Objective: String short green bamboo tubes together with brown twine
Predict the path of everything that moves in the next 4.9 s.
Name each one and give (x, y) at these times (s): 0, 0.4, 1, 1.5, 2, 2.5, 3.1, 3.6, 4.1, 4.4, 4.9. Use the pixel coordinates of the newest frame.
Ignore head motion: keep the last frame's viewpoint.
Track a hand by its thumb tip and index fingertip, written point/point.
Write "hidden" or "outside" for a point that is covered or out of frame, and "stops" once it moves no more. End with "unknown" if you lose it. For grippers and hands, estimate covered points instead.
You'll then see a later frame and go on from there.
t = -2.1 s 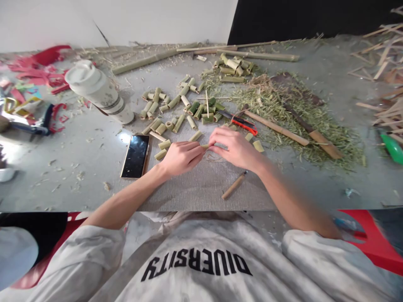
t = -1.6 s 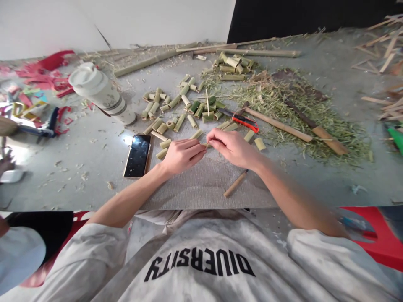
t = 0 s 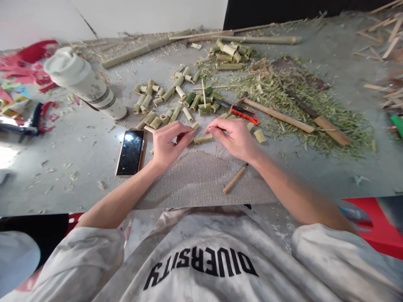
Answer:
brown twine: (205, 151) (202, 133) (211, 147) (203, 150) (242, 124) (263, 133) (224, 166) (224, 170) (223, 167) (221, 166) (220, 164)
orange and black snips: (240, 112) (240, 112) (240, 112) (240, 112) (240, 112) (240, 112) (240, 112) (272, 97) (239, 111) stops
left hand: (192, 131)/(194, 136) (197, 130)/(200, 139) (209, 147)/(205, 155) (188, 134)/(190, 149) (111, 89)/(126, 103) (152, 108)/(158, 123) (217, 175)/(212, 182) (217, 173)/(214, 182) (217, 171)/(215, 181) (216, 168)/(214, 178) (212, 158)/(211, 170)
right hand: (206, 129)/(205, 136) (207, 132)/(206, 136) (210, 142)/(214, 147) (207, 156)/(211, 160) (238, 118)/(244, 129) (263, 148)/(272, 154) (240, 110)/(241, 109) (255, 107)/(259, 104) (231, 91)/(224, 94) (233, 91)/(227, 95) (233, 87)/(234, 89)

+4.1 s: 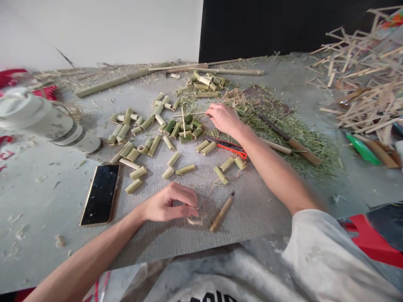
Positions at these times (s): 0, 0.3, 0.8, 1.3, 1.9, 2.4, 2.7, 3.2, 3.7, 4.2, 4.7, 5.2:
brown twine: (205, 206) (203, 204) (201, 202) (201, 207) (211, 204) (214, 206) (216, 202) (215, 200) stops
short pale bamboo tube: (168, 173) (168, 173) (168, 173) (168, 173) (168, 173) (168, 173) (168, 173) (168, 173) (174, 166) (179, 153) (172, 175) (172, 175)
light green bamboo tube: (174, 159) (174, 159) (174, 159) (174, 159) (174, 159) (174, 159) (174, 159) (174, 159) (178, 159) (182, 160) (186, 160) (187, 161)
left hand: (198, 213)/(197, 222) (197, 209)/(197, 220) (191, 198)/(192, 210) (196, 205)/(196, 212) (206, 251)/(197, 262) (203, 251)/(195, 260) (202, 247)/(194, 254) (205, 241)/(197, 246) (205, 242)/(193, 245) (207, 241)/(198, 245) (205, 239)/(200, 242) (205, 238)/(200, 243)
right hand: (210, 117)/(203, 119) (211, 117)/(206, 120) (211, 115)/(211, 116) (219, 107)/(216, 109) (218, 145)/(220, 147) (219, 150)/(217, 153) (222, 151)/(221, 154) (214, 154)/(211, 152) (180, 168)/(180, 164) (183, 158)/(184, 152) (184, 164)/(182, 161) (217, 148)/(206, 145)

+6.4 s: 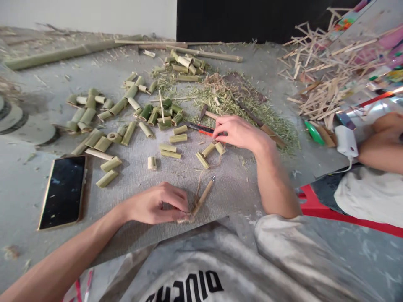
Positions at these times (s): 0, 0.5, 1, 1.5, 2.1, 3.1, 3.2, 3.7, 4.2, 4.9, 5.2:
yellow-green bamboo tube: (208, 149) (208, 149) (223, 125) (218, 134) hidden hidden hidden (226, 135) stops
thin pale bamboo stick: (162, 107) (162, 107) (162, 107) (162, 107) (162, 107) (160, 102) (160, 101) (175, 125) (185, 99) (178, 97) (178, 118)
right hand: (216, 136)/(214, 140) (219, 145)/(216, 138) (223, 127)/(226, 127) (217, 133)/(218, 131) (203, 132)/(201, 135) (160, 122)/(159, 120) (159, 121)/(161, 123) (193, 118)/(196, 121) (208, 101)/(207, 109) (200, 100)/(198, 107) (199, 114)/(200, 119)

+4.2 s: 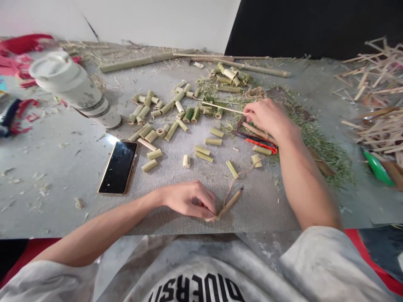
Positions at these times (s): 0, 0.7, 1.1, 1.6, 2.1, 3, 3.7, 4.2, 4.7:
brown twine: (229, 190) (230, 190) (229, 189) (229, 188) (228, 191) (227, 186) (218, 182) (211, 180) (205, 169)
thin pale bamboo stick: (224, 108) (217, 106) (212, 125) (217, 125) (216, 123) (215, 114) (215, 121) stops
right hand: (248, 114)/(245, 121) (240, 112)/(236, 118) (237, 125)/(237, 129) (239, 125)/(242, 129) unknown

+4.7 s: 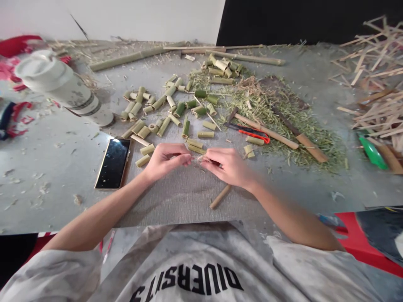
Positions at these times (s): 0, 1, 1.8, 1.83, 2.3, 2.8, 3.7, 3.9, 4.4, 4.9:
brown twine: (195, 160) (199, 144) (234, 139) (234, 145) (206, 150) (201, 160) (195, 159) (197, 160) (205, 152) (208, 147)
left hand: (193, 156)/(190, 165) (180, 144)/(180, 144) (182, 140)/(179, 133) (182, 141)/(179, 133) (184, 146)/(185, 144) (197, 167)/(197, 160) (194, 157)/(191, 161) (195, 158)/(190, 161) (193, 162)/(191, 155) (191, 156)/(189, 151)
right hand: (200, 162)/(212, 169) (214, 142)/(210, 142) (227, 133)/(229, 134) (225, 135)/(228, 136) (221, 145)/(222, 147) (207, 157)/(207, 157) (200, 162)/(203, 155) (204, 159)/(205, 156) (218, 144)/(221, 147) (224, 141)/(228, 145)

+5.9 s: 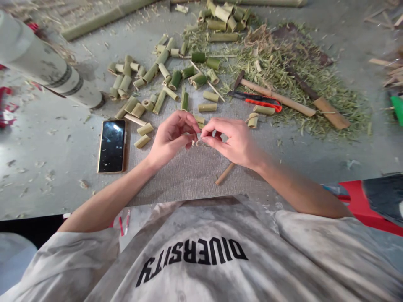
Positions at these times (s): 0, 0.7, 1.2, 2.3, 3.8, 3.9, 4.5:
brown twine: (198, 140) (205, 136) (199, 130) (201, 136) (203, 142) stops
left hand: (197, 138)/(193, 124) (205, 137)/(203, 145) (200, 130)/(204, 128) (206, 137)/(198, 134) (203, 139)/(197, 133) (203, 135)/(197, 134) (207, 138)/(200, 139)
right hand: (202, 138)/(201, 140) (206, 130)/(207, 134) (205, 131)/(204, 137) (203, 134)/(203, 138) (206, 140)/(206, 140) (206, 138)/(204, 139) (204, 137)/(206, 140)

